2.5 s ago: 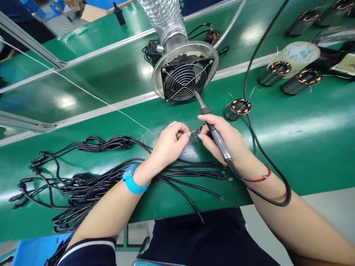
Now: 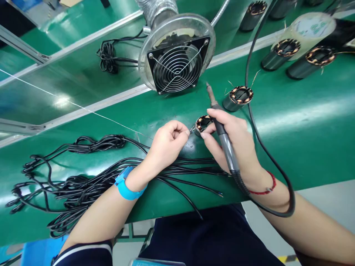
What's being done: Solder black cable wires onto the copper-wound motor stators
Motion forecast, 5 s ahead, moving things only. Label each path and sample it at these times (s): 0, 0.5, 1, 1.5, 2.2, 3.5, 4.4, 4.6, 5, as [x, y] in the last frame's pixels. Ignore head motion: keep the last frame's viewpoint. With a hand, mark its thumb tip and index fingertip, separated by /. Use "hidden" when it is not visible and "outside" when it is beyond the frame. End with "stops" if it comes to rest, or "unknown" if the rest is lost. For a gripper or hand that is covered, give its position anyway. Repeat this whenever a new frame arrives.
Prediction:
soldering iron: [226, 142] [222, 143] [226, 138] [210, 133] [269, 187] [260, 185] [251, 168] [250, 152] [220, 136]
left hand: [188, 132]/[187, 136] [190, 134]/[194, 139] [184, 134]/[190, 138] [181, 135]/[185, 135] [183, 139]/[186, 141] stops
right hand: [203, 133]/[201, 112] [200, 137]/[200, 114] [206, 135]/[200, 114] [199, 127]/[189, 109] [230, 167]/[228, 156] [229, 168]/[223, 156] [218, 152]/[216, 129] [214, 136]/[200, 124] [202, 136]/[195, 116]

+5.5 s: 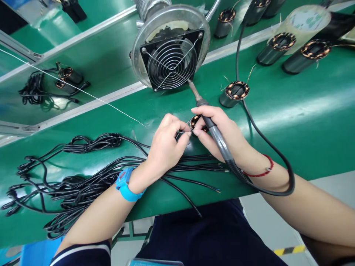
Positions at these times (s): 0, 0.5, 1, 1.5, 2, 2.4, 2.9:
soldering iron: [215, 133] [212, 130] [208, 135] [211, 131] [224, 134] [210, 144] [251, 125]
copper-wound motor stator: [197, 124] [196, 127] [196, 135] [195, 132] [142, 99] stops
black power cable: [101, 142] [98, 143] [100, 141] [91, 143] [79, 146] stops
thin solder wire: [89, 95] [89, 95] [89, 95] [89, 95] outside outside [34, 79]
left hand: [184, 132]/[188, 134] [181, 129]/[178, 131] [187, 124]/[184, 131] [184, 125]/[187, 133] [106, 93]/[112, 91] [169, 116]/[175, 111] [179, 128]/[179, 134]
right hand: [195, 130]/[188, 112] [202, 131]/[188, 112] [191, 139]/[185, 118] [195, 125]/[190, 108] [202, 126]/[196, 108] [187, 140]/[182, 123] [221, 111]/[230, 89]

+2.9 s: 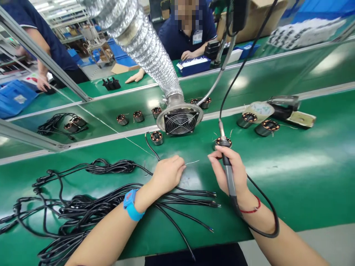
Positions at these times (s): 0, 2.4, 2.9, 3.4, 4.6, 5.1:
soldering iron: [228, 170] hidden [250, 149] [328, 156] hidden [300, 146]
copper-wound motor stator: hidden [159, 105] [159, 105] [159, 105] [146, 115] [141, 115]
bunch of copper-wound stators: hidden [146, 116] [136, 114] [200, 169] [231, 137] [231, 137]
left hand: [182, 164]/[181, 169] [145, 117]/[143, 114] [138, 112]/[136, 110] [194, 169]/[210, 172] [145, 119]/[140, 110] [145, 120]/[139, 117]

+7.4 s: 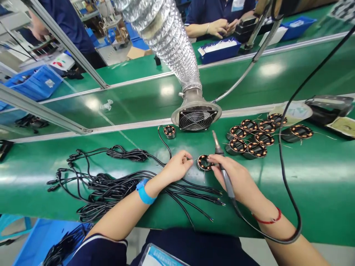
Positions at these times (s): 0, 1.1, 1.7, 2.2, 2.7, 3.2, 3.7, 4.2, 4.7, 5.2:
soldering iron: [225, 171] [218, 170] [221, 167] [222, 168] [226, 180] [232, 181] [237, 183] [244, 184] [232, 181] [233, 183]
left hand: [190, 162]/[191, 162] [191, 166]/[192, 170] [199, 176]/[196, 178] [206, 163]/[202, 164] [204, 159]/[207, 150] [200, 186]/[201, 186] [202, 179]/[201, 180] [196, 179]/[195, 188] [196, 177]/[195, 187] [204, 175]/[202, 183]
right hand: [214, 166]/[207, 158] [206, 168]/[203, 155] [206, 166]/[208, 152] [210, 166]/[207, 151] [210, 171]/[207, 159] unknown

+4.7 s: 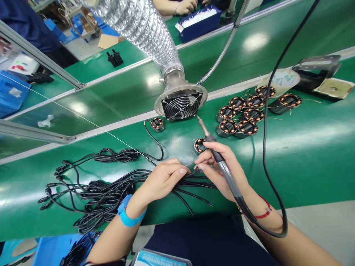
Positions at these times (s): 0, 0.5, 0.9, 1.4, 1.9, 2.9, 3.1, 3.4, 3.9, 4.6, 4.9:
soldering iron: [224, 167] [225, 169] [231, 160] [242, 170] [238, 168] [233, 166] [220, 159] [209, 153] [213, 152] [238, 187] [238, 188]
black power cable: [136, 173] [136, 172] [138, 171] [143, 168] [145, 167] [144, 167] [142, 167] [140, 169] [140, 169] [143, 168] [144, 168]
left hand: [187, 168]/[189, 178] [196, 165]/[195, 173] [189, 145]/[188, 148] [188, 143]/[187, 146] [188, 142]/[187, 146] [188, 141]/[188, 146] [189, 142]/[189, 146] [188, 143]/[188, 146] [190, 147]/[192, 151] stops
right hand: [199, 164]/[202, 146] [202, 163]/[206, 147] [211, 150]/[212, 133] [220, 162]/[218, 152] [218, 162]/[216, 151] [214, 159]/[216, 140] [203, 152]/[199, 135] [196, 148]/[194, 133] [196, 147]/[200, 132] [217, 175]/[216, 165] [216, 175]/[215, 166]

